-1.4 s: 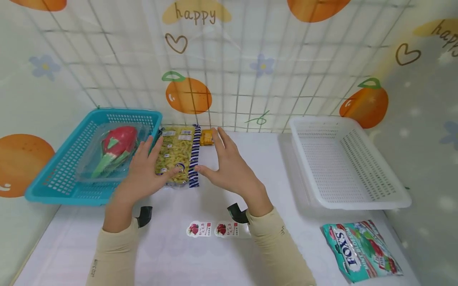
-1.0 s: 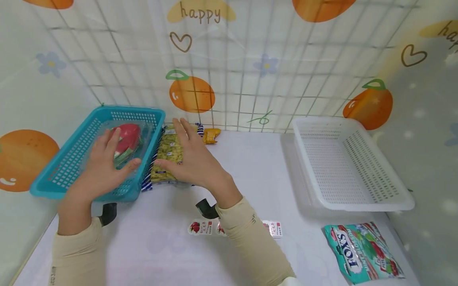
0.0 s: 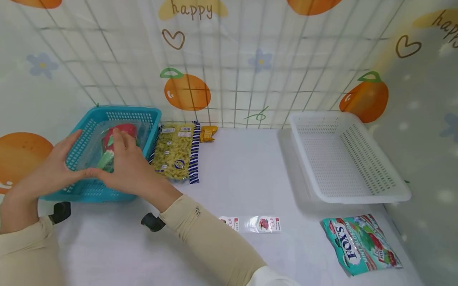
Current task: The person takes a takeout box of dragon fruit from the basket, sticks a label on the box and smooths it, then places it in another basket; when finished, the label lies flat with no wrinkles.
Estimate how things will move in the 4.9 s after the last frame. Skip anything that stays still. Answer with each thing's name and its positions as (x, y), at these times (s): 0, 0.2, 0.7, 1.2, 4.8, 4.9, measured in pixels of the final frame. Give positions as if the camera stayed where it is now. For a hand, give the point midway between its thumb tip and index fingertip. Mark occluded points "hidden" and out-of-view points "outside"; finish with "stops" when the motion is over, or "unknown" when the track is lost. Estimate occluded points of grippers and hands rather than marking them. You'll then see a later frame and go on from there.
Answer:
right hand: (101, 148) (101, 150) (99, 152) (98, 155) (113, 162) (113, 161)

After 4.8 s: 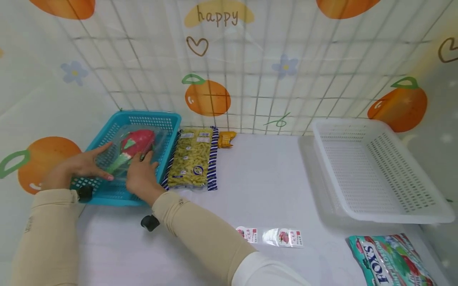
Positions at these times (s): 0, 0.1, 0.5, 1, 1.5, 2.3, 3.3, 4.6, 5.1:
clear takeout box of dragon fruit: (133, 150) (133, 150) (132, 150) (131, 150) (128, 147) (121, 142) (139, 143) (164, 150) (170, 150)
left hand: (112, 158) (113, 159) (111, 159) (109, 158) (106, 156) (99, 152) (116, 156) (143, 167) (150, 168)
right hand: (134, 165) (134, 165) (133, 164) (132, 165) (130, 160) (124, 156) (147, 159) (179, 172) (184, 173)

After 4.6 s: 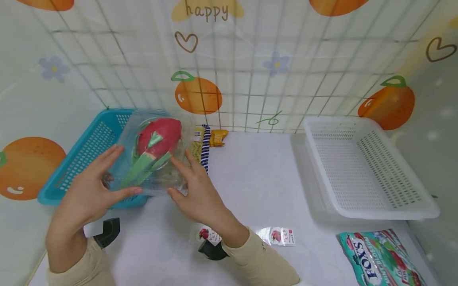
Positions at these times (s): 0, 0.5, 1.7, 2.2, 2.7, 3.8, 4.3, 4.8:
clear takeout box of dragon fruit: (152, 151) (158, 150) (204, 150) (220, 150) (233, 151) (249, 151) (252, 151) (255, 152)
left hand: (131, 168) (137, 169) (186, 167) (201, 167) (214, 167) (233, 167) (239, 166) (242, 167)
right hand: (168, 173) (174, 174) (221, 173) (237, 172) (250, 173) (268, 171) (271, 170) (273, 171)

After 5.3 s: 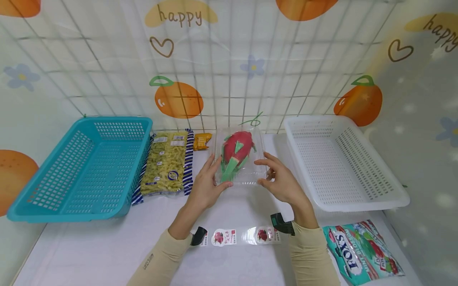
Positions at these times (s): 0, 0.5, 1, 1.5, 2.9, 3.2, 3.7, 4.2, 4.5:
left hand: (225, 169) (226, 170) (226, 170) (226, 169) (225, 169) (226, 169) (225, 169) (205, 189) (195, 210)
right hand: (255, 172) (255, 173) (254, 172) (253, 171) (252, 172) (252, 172) (257, 169) (266, 176) (268, 194)

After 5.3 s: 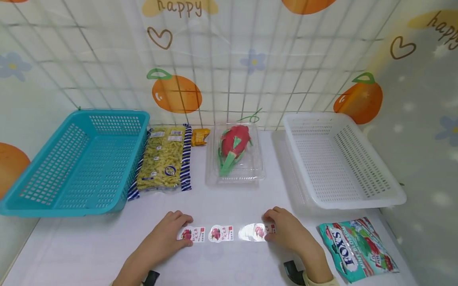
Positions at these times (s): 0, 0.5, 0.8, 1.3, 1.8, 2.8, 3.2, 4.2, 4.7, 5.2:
white strip of labels: (230, 234) (230, 234) (230, 235) (221, 220) (224, 209) (228, 209) (229, 211) (239, 194) (242, 189) (230, 179)
dragon fruit label sticker: (263, 231) (263, 233) (264, 235) (256, 243) (239, 250) (229, 250) (229, 253) (231, 233) (230, 228) (225, 219)
left hand: (193, 233) (189, 238) (188, 234) (191, 192) (211, 163) (227, 165) (229, 167) (243, 189) (244, 199) (236, 187)
right hand: (263, 230) (265, 235) (266, 234) (257, 247) (238, 259) (240, 207) (235, 171) (252, 159) (257, 155) (245, 159)

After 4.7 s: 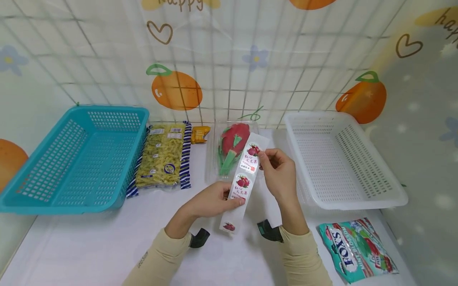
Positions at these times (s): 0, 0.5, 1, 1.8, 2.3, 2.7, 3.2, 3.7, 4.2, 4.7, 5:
white strip of labels: (241, 188) (229, 178) (224, 176) (227, 173) (223, 172) (223, 171) (223, 168) (223, 170) (223, 169) stops
dragon fruit label sticker: (229, 228) (224, 219) (225, 210) (226, 198) (224, 197) (222, 197) (226, 193) (226, 194) (227, 199) (222, 198) (223, 198)
left hand: (244, 199) (236, 187) (230, 177) (229, 172) (222, 168) (222, 170) (223, 169) (223, 169) (221, 167) (217, 165) (220, 170)
right hand: (257, 155) (245, 159) (233, 188) (239, 171) (223, 185) (222, 185) (224, 184) (224, 186) (225, 190) (226, 197) (228, 197)

